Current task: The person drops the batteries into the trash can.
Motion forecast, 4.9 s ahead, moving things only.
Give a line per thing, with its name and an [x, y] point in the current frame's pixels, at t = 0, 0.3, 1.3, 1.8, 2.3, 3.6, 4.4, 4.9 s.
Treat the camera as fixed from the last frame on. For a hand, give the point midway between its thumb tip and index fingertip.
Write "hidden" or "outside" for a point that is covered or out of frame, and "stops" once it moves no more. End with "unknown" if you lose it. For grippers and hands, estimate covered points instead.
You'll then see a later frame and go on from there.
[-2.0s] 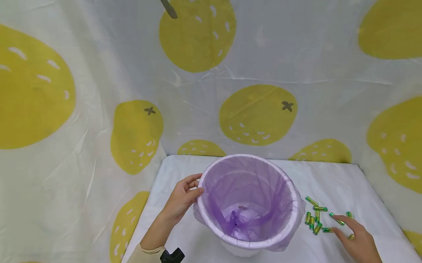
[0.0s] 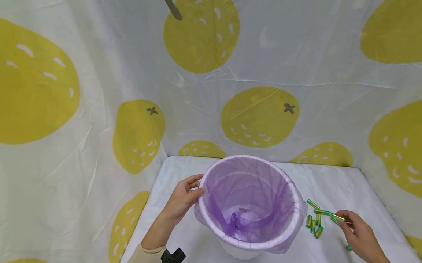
green and gold battery: [336, 216] [337, 209] [322, 185] [303, 177] [283, 175] [239, 211] stops
right hand: [342, 218] [344, 211] [330, 188] [311, 183] [290, 180] [265, 167] [283, 173] [294, 178]

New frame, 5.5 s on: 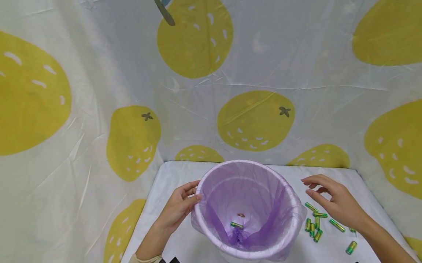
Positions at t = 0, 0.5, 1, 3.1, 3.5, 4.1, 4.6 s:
green and gold battery: [351, 248] [351, 248] [351, 248] hidden [351, 244] [351, 234] [348, 226]
right hand: [310, 190] [319, 195] [327, 202] unknown

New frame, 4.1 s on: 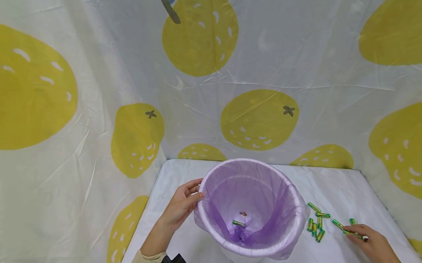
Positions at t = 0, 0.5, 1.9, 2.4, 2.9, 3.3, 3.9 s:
green and gold battery: [354, 235] [351, 226] [332, 189] [315, 178] [287, 170] [268, 167] [245, 218]
right hand: [350, 233] [349, 224] [329, 191] [313, 181] [286, 174] [267, 171] [267, 169]

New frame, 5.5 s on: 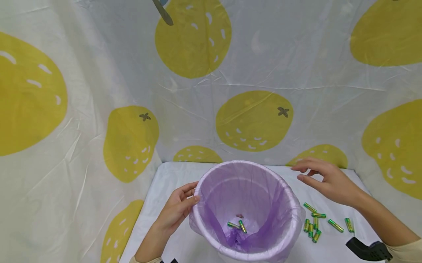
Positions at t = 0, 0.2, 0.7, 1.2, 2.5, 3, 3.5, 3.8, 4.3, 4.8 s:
green and gold battery: [316, 236] [316, 236] [316, 236] [316, 236] [316, 236] [316, 236] [318, 236] [320, 236] [322, 235] [330, 229]
right hand: [302, 176] [307, 178] [316, 182] [322, 191] [327, 226] [323, 237] [323, 238] [326, 240] [329, 239] [336, 231]

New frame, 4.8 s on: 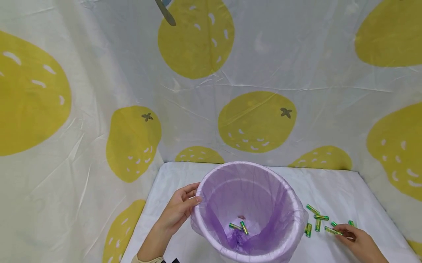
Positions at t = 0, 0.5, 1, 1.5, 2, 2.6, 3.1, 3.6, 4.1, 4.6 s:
green and gold battery: [333, 232] [337, 222] [336, 211] [332, 198] [328, 190] [320, 183] [304, 178] [288, 175] [274, 186] [235, 245]
right hand: [339, 234] [341, 223] [342, 213] [338, 202] [335, 193] [328, 186] [311, 181] [295, 179] [285, 177] [288, 178]

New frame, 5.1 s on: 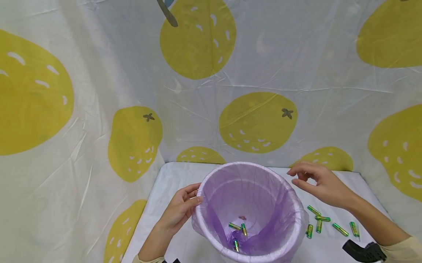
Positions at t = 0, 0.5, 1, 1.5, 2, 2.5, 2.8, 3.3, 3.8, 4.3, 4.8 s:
green and gold battery: [310, 231] [310, 231] [310, 231] [310, 231] [310, 231] [310, 231] [310, 231] [310, 231] [313, 231] [313, 231] [321, 223]
right hand: [297, 180] [308, 185] [314, 191] [317, 198] [319, 207] [320, 220] [318, 227] [316, 231] [317, 234] [319, 233] [324, 225]

